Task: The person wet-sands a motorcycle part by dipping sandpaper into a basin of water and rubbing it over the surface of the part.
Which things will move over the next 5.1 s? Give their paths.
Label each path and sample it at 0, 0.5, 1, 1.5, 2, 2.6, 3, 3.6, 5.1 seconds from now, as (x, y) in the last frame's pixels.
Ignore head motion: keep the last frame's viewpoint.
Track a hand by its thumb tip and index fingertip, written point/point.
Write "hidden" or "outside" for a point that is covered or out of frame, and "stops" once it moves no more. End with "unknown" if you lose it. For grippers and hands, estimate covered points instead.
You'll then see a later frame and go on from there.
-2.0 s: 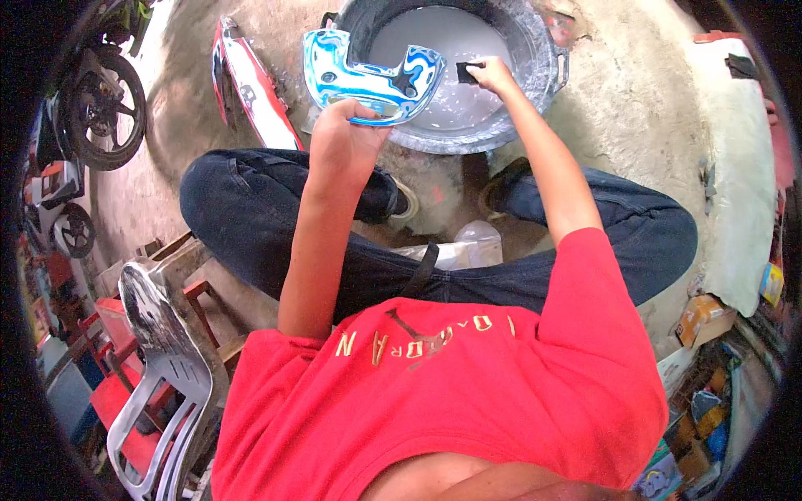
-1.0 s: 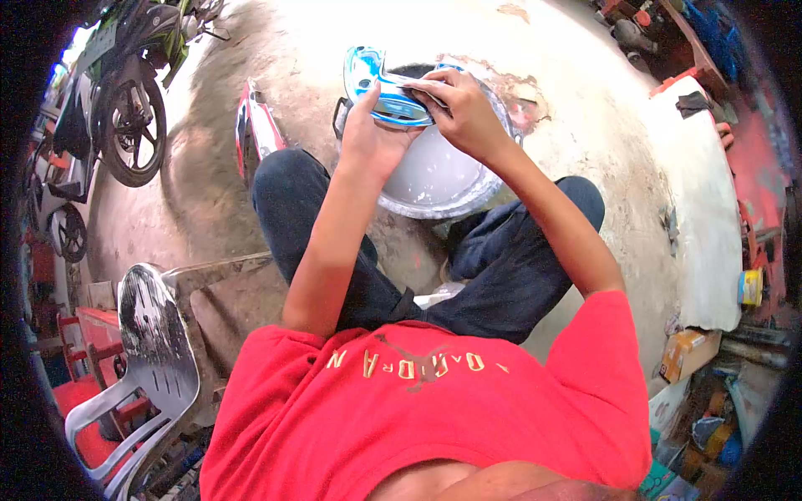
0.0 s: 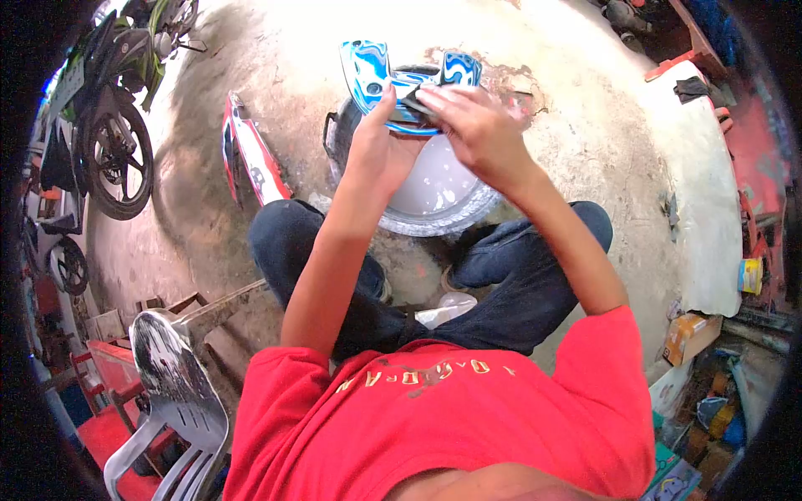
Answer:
blue and white motorcycle fairing piece: (406, 93) (398, 90) (429, 102) (417, 107) (399, 108) (405, 105) (415, 114) (405, 113) (409, 117)
small black sandpaper piece: (416, 99) (414, 103) (456, 92) (428, 119) (408, 115) (401, 131) (442, 90) (400, 145) (462, 76)
left hand: (387, 86)/(411, 77) (379, 77)/(409, 67) (393, 88)/(427, 78) (395, 97)/(421, 86) (372, 104)/(395, 94) (376, 103)/(399, 93) (383, 107)/(401, 95) (380, 112)/(401, 99) (371, 112)/(392, 99)
right hand: (442, 121)/(428, 96) (445, 120)/(423, 97) (487, 121)/(465, 91) (465, 137)/(437, 108) (447, 137)/(424, 112) (444, 153)/(420, 124) (460, 125)/(443, 97) (440, 168)/(411, 144) (480, 100)/(456, 76)

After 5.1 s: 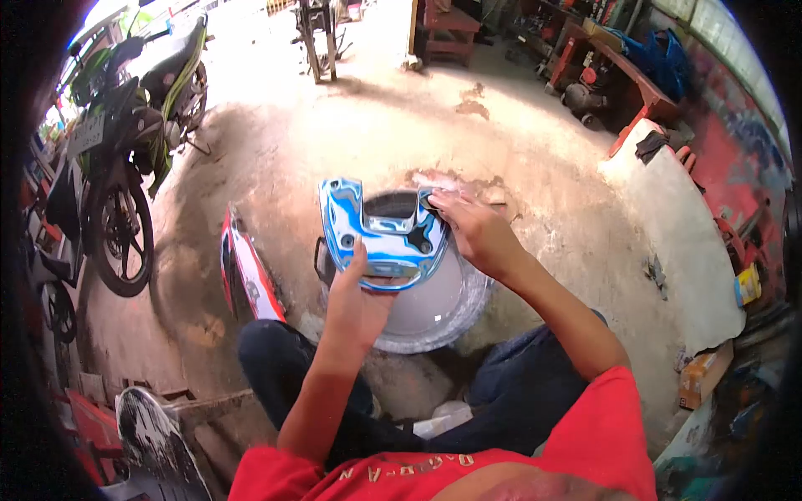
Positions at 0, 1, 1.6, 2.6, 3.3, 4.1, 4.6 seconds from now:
small black sandpaper piece: (429, 203) (377, 264) (382, 269) (425, 205) (395, 244) (438, 197) (391, 266)
right hand: (446, 223)/(424, 204) (416, 278)/(391, 260) (422, 279)/(395, 263) (452, 230)/(435, 208) (432, 256)/(405, 241) (459, 215)/(440, 192) (431, 267)/(405, 249)

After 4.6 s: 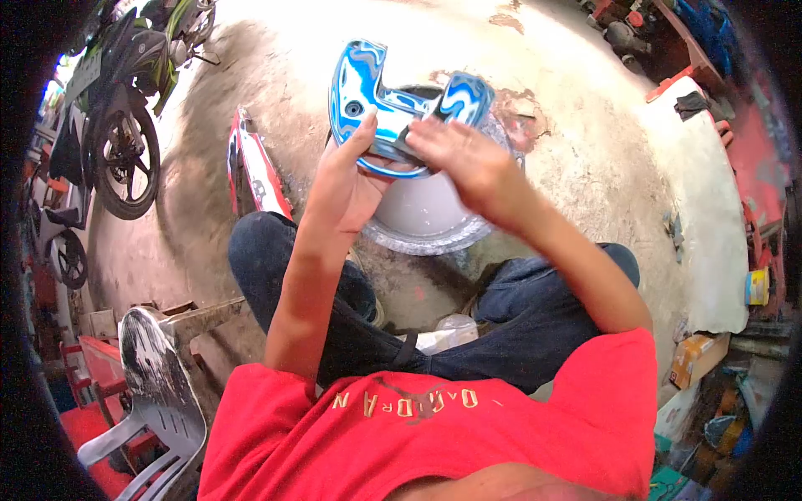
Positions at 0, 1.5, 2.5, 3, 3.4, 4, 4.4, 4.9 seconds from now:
blue and white motorcycle fairing piece: (397, 120) (388, 121) (403, 121) (390, 117) (383, 125) (384, 125) (381, 121) (402, 110)
small black sandpaper piece: (406, 140) (399, 141) (458, 80) (421, 89) (471, 166) (426, 199) (471, 80) (432, 76)
left hand: (365, 114)/(390, 102) (366, 114)/(387, 100) (374, 117)/(383, 101) (366, 116)/(375, 97) (365, 118)/(372, 105) (368, 119)/(373, 106) (364, 114)/(379, 103) (376, 105)/(397, 97)
right hand: (454, 146)/(425, 121) (444, 152)/(412, 127) (475, 117)/(459, 83) (457, 118)/(430, 85) (472, 161)/(473, 164) (426, 202)/(427, 196) (468, 82)/(473, 76) (456, 99)/(439, 77)

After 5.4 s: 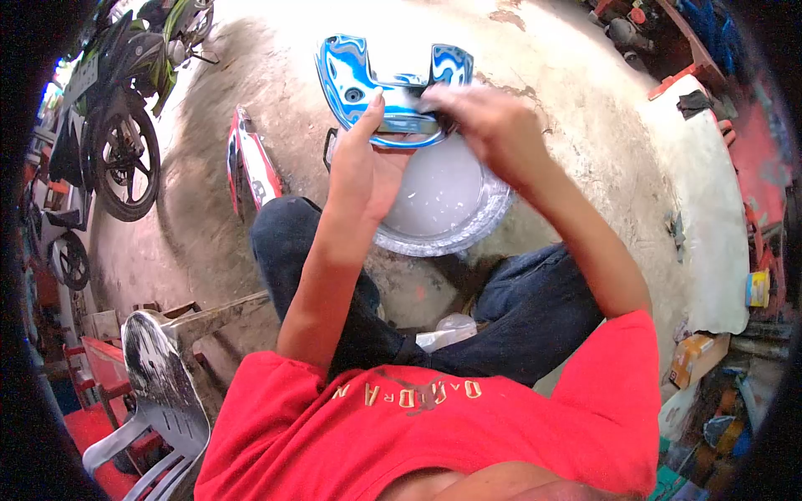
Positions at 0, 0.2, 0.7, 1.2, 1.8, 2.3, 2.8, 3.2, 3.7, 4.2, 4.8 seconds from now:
blue and white motorcycle fairing piece: (397, 103) (395, 97) (397, 111) (388, 115) (382, 117) (383, 117) (388, 115) (390, 106) (397, 113) (400, 114) (411, 117)
small black sandpaper piece: (419, 98) (407, 116) (434, 100) (443, 99) (422, 122) (418, 125) (407, 116) (405, 112) (416, 116) (455, 73) (451, 71)
left hand: (375, 98)/(393, 84) (378, 98)/(399, 85) (370, 102)/(385, 92) (362, 107)/(376, 91) (356, 107)/(368, 93) (359, 108)/(372, 94) (364, 106)/(379, 90) (369, 105)/(386, 90) (367, 105)/(383, 87) (362, 109)/(380, 91) (373, 113)/(398, 97)
right hand: (459, 112)/(432, 92) (449, 129)/(419, 110) (469, 119)/(449, 102) (471, 119)/(445, 102) (458, 138)/(433, 121) (456, 140)/(430, 128) (451, 133)/(422, 117) (453, 125)/(425, 110) (459, 131)/(432, 114) (475, 107)/(463, 86) (466, 111)/(454, 90)

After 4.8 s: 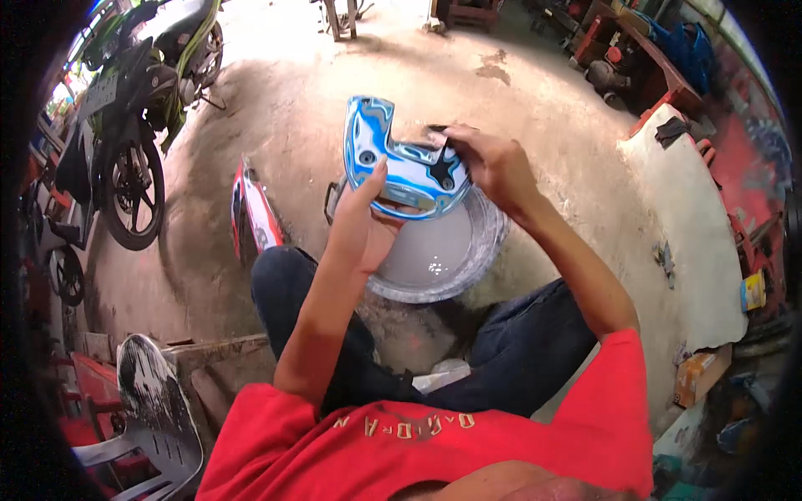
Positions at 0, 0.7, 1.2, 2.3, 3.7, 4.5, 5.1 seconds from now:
blue and white motorcycle fairing piece: (406, 170) (404, 173) (404, 173) (404, 175) (391, 169) (390, 165) (388, 173)
small black sandpaper piece: (439, 130) (422, 151) (417, 156) (442, 147) (422, 156) (406, 181) (395, 198)
left hand: (376, 166)/(395, 153) (380, 162)/(396, 150) (382, 165)/(397, 153) (377, 165)/(391, 153) (360, 164)/(375, 151) (363, 161)/(378, 148) (345, 156)/(380, 147)
right hand: (452, 164)/(441, 147) (455, 159)/(440, 143) (448, 158)/(432, 143) (461, 153)/(443, 136) (453, 168)/(433, 154) (448, 181)/(425, 167) (436, 201)/(409, 193)

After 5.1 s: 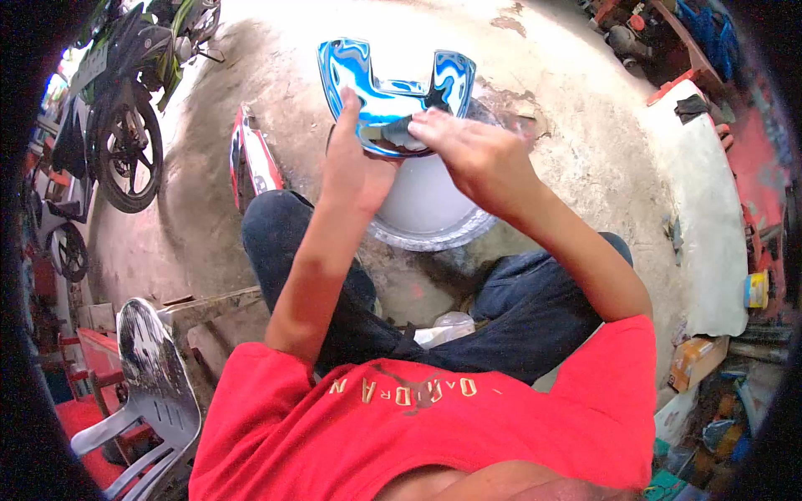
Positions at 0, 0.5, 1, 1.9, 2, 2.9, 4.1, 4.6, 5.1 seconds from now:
blue and white motorcycle fairing piece: (393, 105) (410, 108) (407, 110) (404, 108) (404, 111) (404, 115) (393, 86) (398, 81) (389, 80)
small black sandpaper piece: (401, 132) (453, 89) (427, 100) (424, 101) (436, 88) (430, 213) (415, 101) (429, 70) (398, 104)
left hand: (345, 86)/(385, 77) (399, 106)/(420, 96) (366, 94)/(391, 86) (371, 81)/(401, 79) (371, 86)/(400, 85) (401, 128)/(394, 105) (374, 69)/(390, 59) (362, 64)/(389, 50) (370, 70)/(385, 56)
right hand: (447, 137)/(417, 126) (480, 102)/(456, 84) (456, 120)/(430, 105) (454, 120)/(437, 103) (461, 118)/(448, 98) (424, 214)/(425, 208) (426, 111)/(415, 93) (440, 79)/(427, 59) (420, 113)/(396, 93)

